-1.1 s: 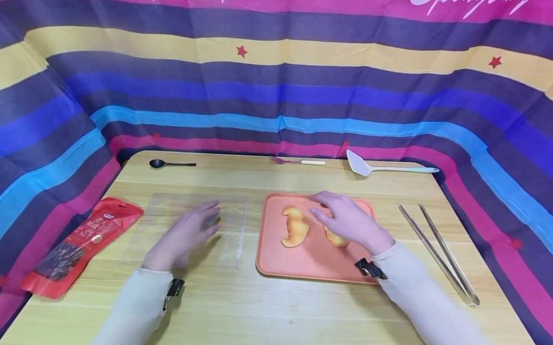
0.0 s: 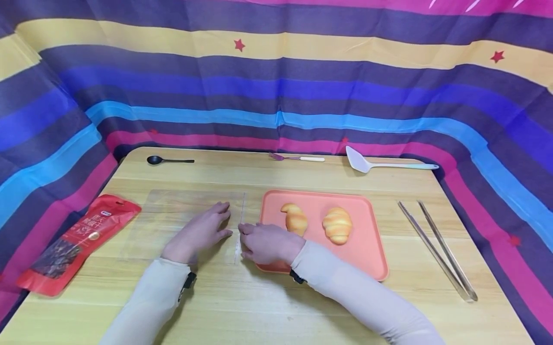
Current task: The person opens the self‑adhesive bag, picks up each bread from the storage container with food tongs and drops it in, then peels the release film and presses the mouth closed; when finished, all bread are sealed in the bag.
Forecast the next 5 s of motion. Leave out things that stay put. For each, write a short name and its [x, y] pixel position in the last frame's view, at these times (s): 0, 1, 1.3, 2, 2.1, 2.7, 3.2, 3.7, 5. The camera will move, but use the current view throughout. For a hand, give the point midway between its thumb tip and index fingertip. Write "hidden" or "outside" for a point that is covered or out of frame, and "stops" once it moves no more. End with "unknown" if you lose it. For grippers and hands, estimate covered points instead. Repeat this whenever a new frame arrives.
left hand: [228, 224] [223, 219] [219, 214] [217, 208] [217, 207] [215, 202] stops
right hand: [238, 248] [239, 246] [241, 244] [239, 244] [239, 244] [240, 243] [244, 245] [245, 245] [342, 207]

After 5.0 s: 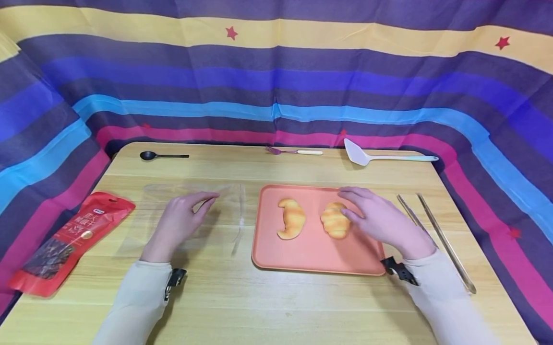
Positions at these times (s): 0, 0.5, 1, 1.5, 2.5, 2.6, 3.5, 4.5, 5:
metal food tongs: [438, 241] [438, 241] [438, 241] [437, 242] [398, 226] [394, 230] [389, 237] [368, 222] [341, 215]
plump oval striped bread: [335, 219] [335, 219] [335, 219] [335, 219] [335, 219] [335, 219] [335, 220] [315, 208] [290, 205]
right hand: [340, 203] [414, 212] [444, 246] [444, 250] [413, 239] [410, 242] [405, 251] [386, 234] [362, 224]

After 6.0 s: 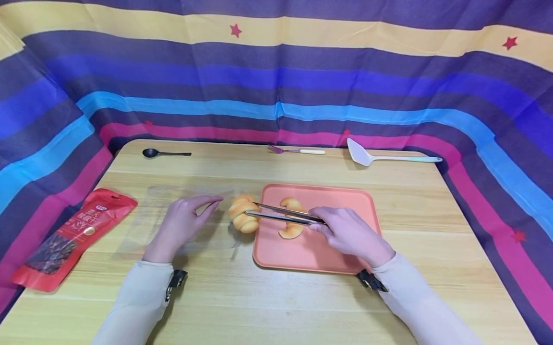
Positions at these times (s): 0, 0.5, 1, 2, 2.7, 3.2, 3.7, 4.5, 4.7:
clear self-adhesive plastic bag: [187, 221] [189, 222] [191, 221] [196, 216] [194, 211] [193, 213] [191, 214] [194, 219] [196, 220]
metal food tongs: [289, 215] [278, 215] [270, 218] [249, 216] [242, 213] [242, 214] [235, 215] [251, 215] [258, 215]
plump oval striped bread: [245, 214] [233, 215] [227, 219] [209, 218] [205, 215] [203, 213] [183, 221] [203, 228] [203, 228]
left hand: [215, 202] [216, 202] [217, 201] [225, 201] [227, 201] [228, 201] [231, 201] [224, 199] [222, 199]
right hand: [308, 226] [296, 225] [287, 226] [263, 223] [258, 220] [254, 220] [242, 221] [267, 221] [277, 223]

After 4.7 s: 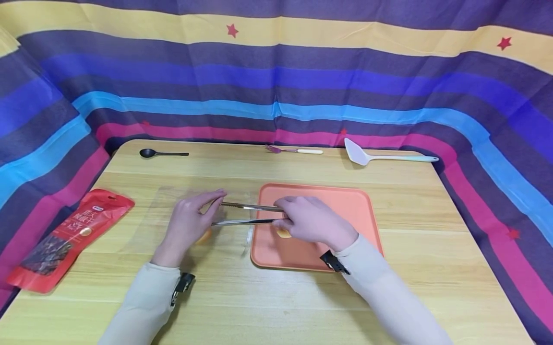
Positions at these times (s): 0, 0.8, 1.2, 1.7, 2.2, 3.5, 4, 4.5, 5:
metal food tongs: [256, 215] [296, 208] [321, 211] [337, 219] [337, 222] [322, 221] [304, 221] [291, 216] [283, 212]
curved crescent croissant: [288, 226] [288, 226] [288, 226] [288, 226] [291, 218] [276, 216] [258, 222] [247, 219] [240, 217]
right hand: [274, 223] [317, 221] [341, 225] [356, 232] [354, 236] [344, 233] [325, 230] [312, 223] [304, 220]

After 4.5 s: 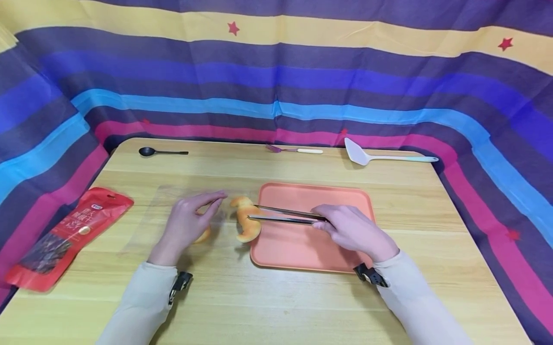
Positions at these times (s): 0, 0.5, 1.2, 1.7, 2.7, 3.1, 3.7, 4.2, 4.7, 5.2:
metal food tongs: [291, 216] [283, 212] [268, 211] [261, 210] [254, 206] [249, 204] [258, 206] [274, 209] [310, 207] [342, 201]
curved crescent croissant: [247, 218] [241, 216] [229, 217] [221, 216] [211, 208] [204, 203] [207, 210] stops
right hand: [312, 223] [304, 219] [289, 216] [280, 218] [274, 215] [267, 213] [271, 214] [295, 217] [331, 217] [364, 216]

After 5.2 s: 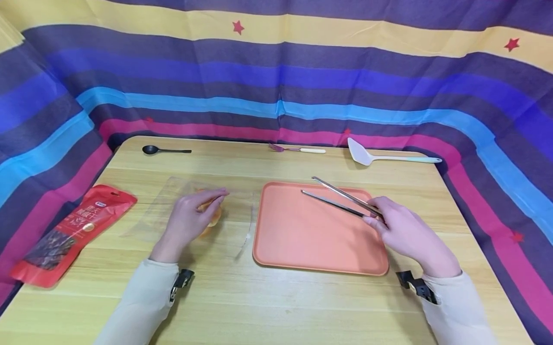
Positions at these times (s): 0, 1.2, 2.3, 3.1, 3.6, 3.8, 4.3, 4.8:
metal food tongs: [346, 201] [422, 217] [440, 233] stops
right hand: [367, 216] [433, 224] [443, 242] [436, 207] [362, 203] [330, 216] [259, 254] [217, 267]

